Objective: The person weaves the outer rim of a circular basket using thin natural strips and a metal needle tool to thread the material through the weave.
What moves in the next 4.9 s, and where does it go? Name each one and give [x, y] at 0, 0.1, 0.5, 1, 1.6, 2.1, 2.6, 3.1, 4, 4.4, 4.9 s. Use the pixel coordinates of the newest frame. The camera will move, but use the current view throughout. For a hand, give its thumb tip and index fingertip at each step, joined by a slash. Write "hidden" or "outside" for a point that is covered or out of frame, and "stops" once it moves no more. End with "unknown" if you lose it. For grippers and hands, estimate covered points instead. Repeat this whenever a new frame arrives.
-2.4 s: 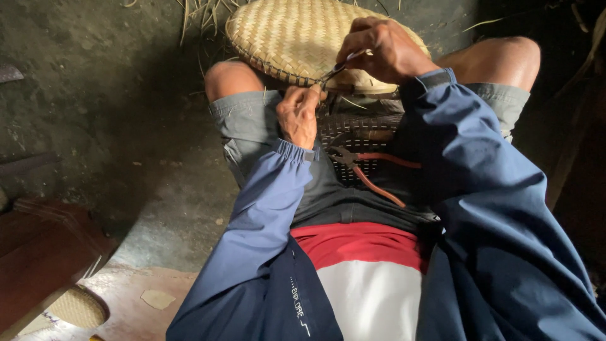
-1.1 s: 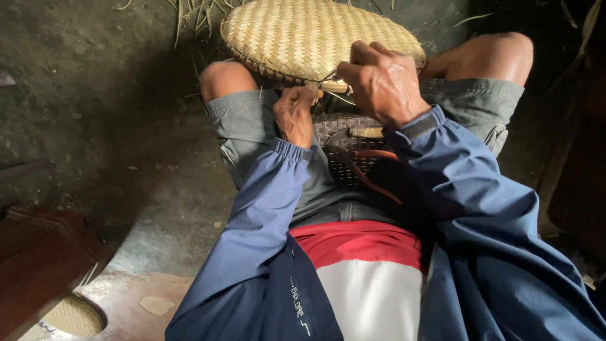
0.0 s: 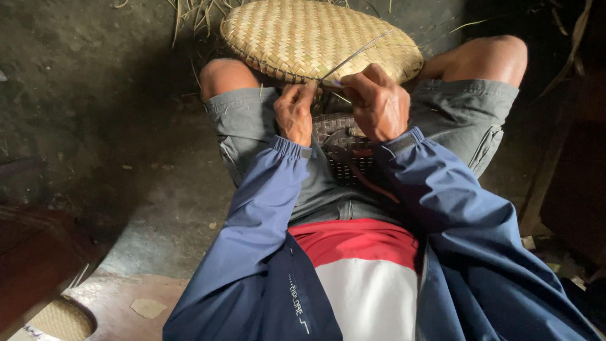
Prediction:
round woven basket: [320, 42] [320, 42] [319, 41] [320, 42] [325, 50] [327, 51] [307, 63] [295, 64] [307, 47] [309, 58] [321, 68]
white and blue needle tool: [338, 84] [339, 86] [332, 84] [336, 80] [316, 85] [313, 87] [327, 76] [329, 80] [318, 67] [362, 76] [361, 84]
thin dark binding strip: [348, 59] [349, 58] [349, 57] [352, 56] [374, 49] [370, 51] hidden hidden hidden [343, 68] [337, 78]
left hand: [313, 84]/[315, 94] [314, 85]/[317, 94] [315, 84]/[319, 93] [309, 82]/[317, 96] [312, 97]/[320, 91] [320, 97]/[324, 91] [318, 98]/[322, 93] [315, 93]/[320, 95] [319, 87]/[322, 81] [315, 84]/[313, 85] [318, 91]/[315, 89]
right hand: [345, 88]/[342, 84] [346, 86]/[343, 87] [347, 82]/[343, 89] [347, 74]/[342, 77] [328, 80]/[333, 82] [327, 95]/[328, 87] [315, 97]/[319, 86] [324, 92]/[323, 81] [321, 80]/[326, 66] [353, 85]/[356, 68] [353, 90]/[357, 76]

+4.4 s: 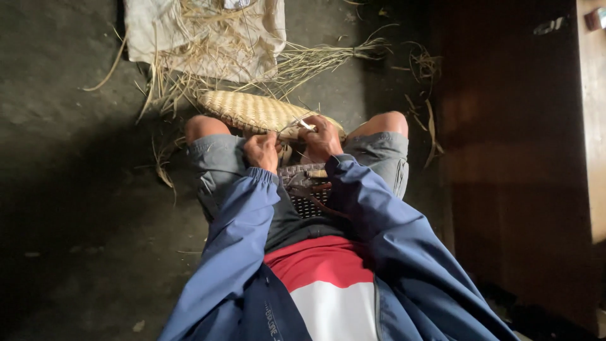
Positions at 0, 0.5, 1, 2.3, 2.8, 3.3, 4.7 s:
round woven basket: [269, 114] [277, 122] [291, 122] [297, 139] [298, 136] [296, 134] [297, 130]
white and blue needle tool: [307, 125] [306, 133] [312, 133] [285, 139] [275, 135] [287, 132] [286, 146]
left hand: [273, 133]/[270, 136] [275, 138]/[272, 139] [281, 134]/[276, 135] [280, 156]/[278, 155] [276, 155]/[277, 155] [284, 158]/[280, 153] [289, 154]/[284, 154]
right hand: [301, 131]/[302, 121] [300, 137]/[302, 129] [309, 142]/[310, 124] [295, 144]/[284, 139] [286, 143]/[284, 139] [291, 139]/[288, 133] [297, 151]/[288, 146]

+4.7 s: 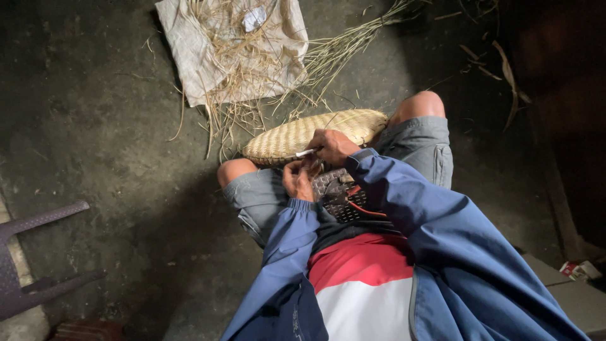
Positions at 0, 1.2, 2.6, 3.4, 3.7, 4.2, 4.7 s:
round woven basket: [312, 134] [310, 133] [311, 133] [311, 130] [310, 130] [312, 134] [321, 117]
white and blue needle tool: [306, 152] [328, 113] [354, 106] [355, 105] [361, 100] [369, 97] [359, 108]
left hand: [310, 160]/[306, 160] [311, 158]/[302, 151] [318, 159]/[307, 150] [318, 153]/[313, 148] [315, 151]/[304, 138] [301, 148]/[293, 133] [295, 124]/[284, 111]
right hand: [317, 155]/[308, 152] [334, 124]/[332, 121] [348, 119]/[350, 123] [354, 119]/[354, 119] [356, 113]/[357, 113] [372, 113]/[365, 103] [362, 116]/[362, 113]

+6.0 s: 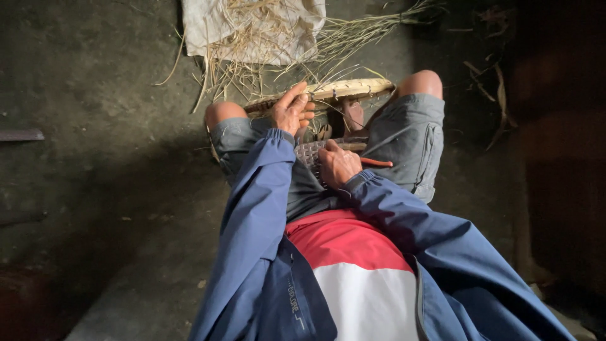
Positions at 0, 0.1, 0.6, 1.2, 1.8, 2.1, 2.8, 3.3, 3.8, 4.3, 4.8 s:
round woven basket: [320, 94] [322, 93] [327, 96] [323, 100] [323, 99] [324, 97] [323, 97] [319, 98] [311, 101] [309, 101] [307, 102]
white and blue needle tool: hidden hidden hidden [340, 155] hidden hidden hidden hidden [346, 110] hidden hidden
thin dark binding strip: hidden hidden [343, 78] [339, 85] [340, 84] [343, 83] [341, 84] [340, 84] [332, 90] [329, 94] [325, 104]
left hand: [306, 95]/[301, 83] [307, 96]/[302, 84] [309, 98]/[304, 87] [307, 105]/[305, 93] [307, 103]/[306, 91] [309, 102]/[310, 92] [312, 105]/[310, 94] [310, 103]/[310, 93] [306, 105]/[307, 95] [309, 107]/[310, 98] [309, 107]/[310, 99]
right hand: [324, 166]/[323, 160] [321, 166]/[319, 158] [308, 163]/[307, 160] [345, 106]/[343, 98] [320, 157]/[323, 151] [319, 158]/[317, 150] [322, 150]/[322, 150] [330, 125]/[330, 121] [347, 122]/[343, 107] [340, 104]/[342, 105] [339, 106]/[343, 106]

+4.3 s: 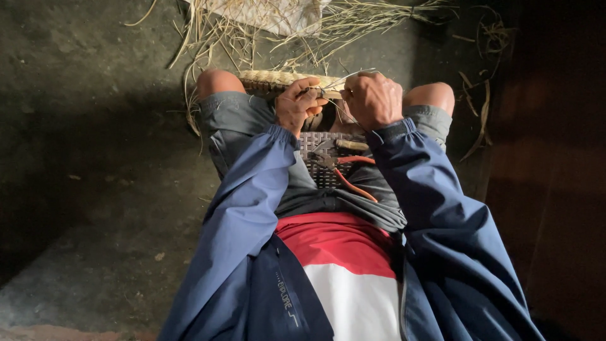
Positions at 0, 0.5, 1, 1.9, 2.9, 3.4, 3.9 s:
thin dark binding strip: [339, 81] [331, 91] [329, 91] [332, 90] [328, 97] [322, 94] hidden
right hand: [348, 94]/[350, 95] [347, 96]/[350, 96] [344, 93]/[348, 95] [347, 93]/[346, 94] [339, 100]/[343, 97] [327, 102]/[328, 90] [323, 97]/[325, 92]

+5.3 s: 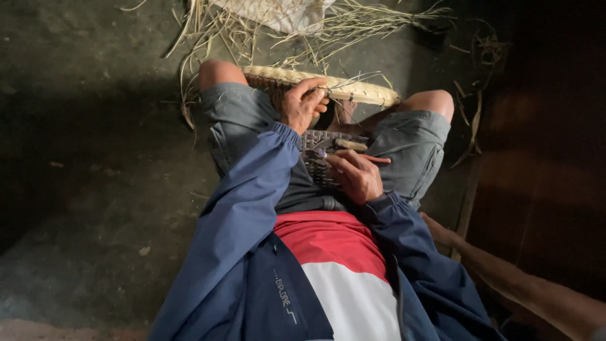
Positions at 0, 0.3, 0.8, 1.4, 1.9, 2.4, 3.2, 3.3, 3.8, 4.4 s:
round woven basket: [321, 85] [320, 85] [321, 85] [321, 86] [314, 83] [314, 74] [319, 34] [319, 43] [333, 88] [343, 61]
white and blue needle tool: [323, 154] [316, 150] [313, 152] [331, 157] hidden hidden hidden hidden hidden [341, 108]
thin dark binding strip: [352, 81] [352, 80] [354, 80] [351, 82] [351, 80] [353, 78] [361, 70] [364, 79] [348, 98] [357, 57]
left hand: [321, 91]/[325, 82] [321, 90]/[325, 81] [323, 90]/[327, 81] [319, 90]/[324, 81] [328, 106]/[333, 84] [307, 120]/[305, 122] [296, 122]/[293, 122] [294, 124]/[290, 124] [307, 117]/[303, 116] [345, 116]/[345, 106]
right hand: [328, 168]/[325, 159] [323, 166]/[315, 156] [319, 169]/[313, 161] [361, 107]/[360, 108] [360, 88]/[361, 83] [355, 80]/[359, 79] [378, 67]/[385, 72] [376, 79]/[382, 83] [361, 95]/[369, 98] [370, 57]/[375, 57]

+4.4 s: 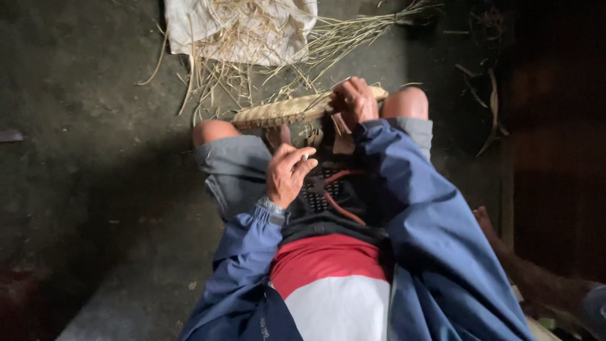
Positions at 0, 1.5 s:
white and blue needle tool: [306, 156] [302, 186]
left hand: [315, 160]/[313, 151] [293, 188]/[305, 180]

